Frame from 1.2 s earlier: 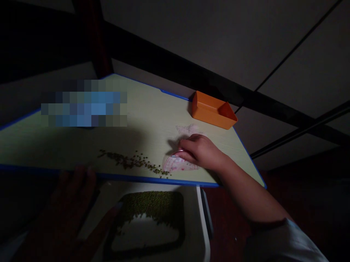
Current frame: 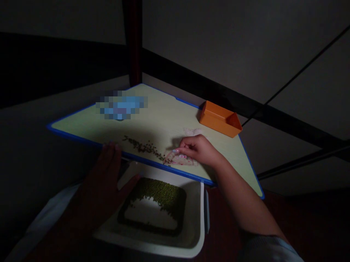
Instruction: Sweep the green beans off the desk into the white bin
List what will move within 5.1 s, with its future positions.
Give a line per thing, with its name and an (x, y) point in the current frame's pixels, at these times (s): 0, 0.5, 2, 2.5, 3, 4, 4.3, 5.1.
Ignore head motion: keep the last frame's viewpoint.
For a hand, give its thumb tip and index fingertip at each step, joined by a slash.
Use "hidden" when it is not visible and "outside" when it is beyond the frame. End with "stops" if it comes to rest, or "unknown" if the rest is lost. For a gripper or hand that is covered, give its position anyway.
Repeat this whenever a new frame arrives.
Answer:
pink patterned semicircular card: (180, 157) (181, 158) (182, 157) (183, 162) (187, 160) (188, 157) (192, 152) (191, 154)
right hand: (175, 152)/(183, 155) (175, 152)/(184, 155) (178, 151)/(188, 154) (179, 155)/(189, 157) (182, 153)/(192, 155) (185, 151)/(194, 153) (190, 145)/(199, 149) (187, 146)/(196, 151)

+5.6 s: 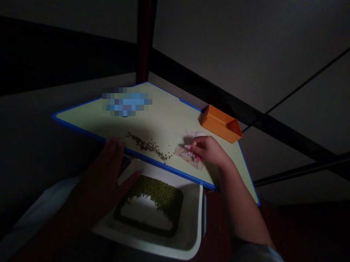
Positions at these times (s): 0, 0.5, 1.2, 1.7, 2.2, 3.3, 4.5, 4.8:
pink patterned semicircular card: (189, 156) (188, 155) (187, 157) (188, 156) (186, 158) (187, 159) (180, 162) (182, 158)
right hand: (187, 148)/(194, 153) (185, 148)/(193, 153) (185, 149)/(193, 154) (186, 147)/(193, 153) (184, 149)/(191, 155) (185, 151)/(194, 156) (173, 155)/(183, 159) (178, 151)/(186, 155)

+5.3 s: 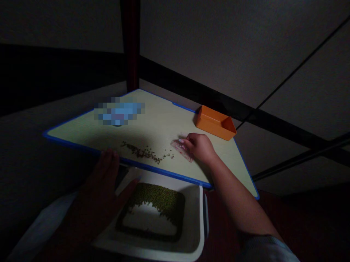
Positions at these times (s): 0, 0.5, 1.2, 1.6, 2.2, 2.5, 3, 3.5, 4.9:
pink patterned semicircular card: (182, 149) (177, 156) (188, 158) (187, 155) (185, 163) (181, 166) (184, 165) (186, 158) (187, 152)
right hand: (181, 140)/(186, 146) (174, 149)/(179, 153) (186, 153)/(192, 155) (184, 148)/(192, 152) (182, 158)/(190, 160) (178, 161)/(187, 162) (179, 159)/(188, 160) (182, 151)/(190, 154) (185, 144)/(192, 149)

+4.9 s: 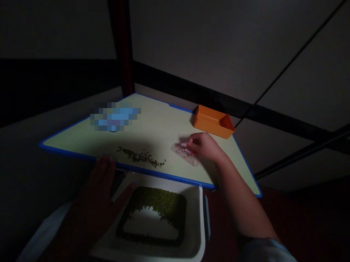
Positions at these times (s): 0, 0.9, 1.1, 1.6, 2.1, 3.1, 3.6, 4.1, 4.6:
pink patterned semicircular card: (185, 154) (186, 154) (181, 155) (174, 157) (180, 163) (179, 165) (180, 161) (179, 166) (178, 164)
right hand: (183, 145)/(190, 150) (183, 146)/(189, 150) (179, 147)/(184, 151) (170, 151)/(175, 154) (176, 157)/(183, 159) (175, 158)/(184, 160) (176, 154)/(183, 158) (175, 159)/(183, 162) (174, 158)/(182, 161)

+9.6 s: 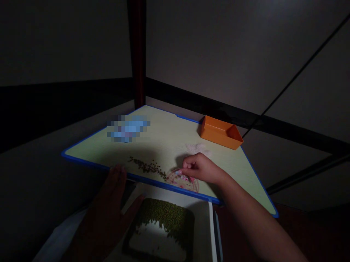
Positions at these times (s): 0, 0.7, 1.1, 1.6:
pink patterned semicircular card: (183, 180) (190, 168) (184, 171) (187, 175)
right hand: (178, 174)/(187, 176) (187, 160)/(195, 165) (182, 163)/(190, 167) (183, 169)/(191, 171)

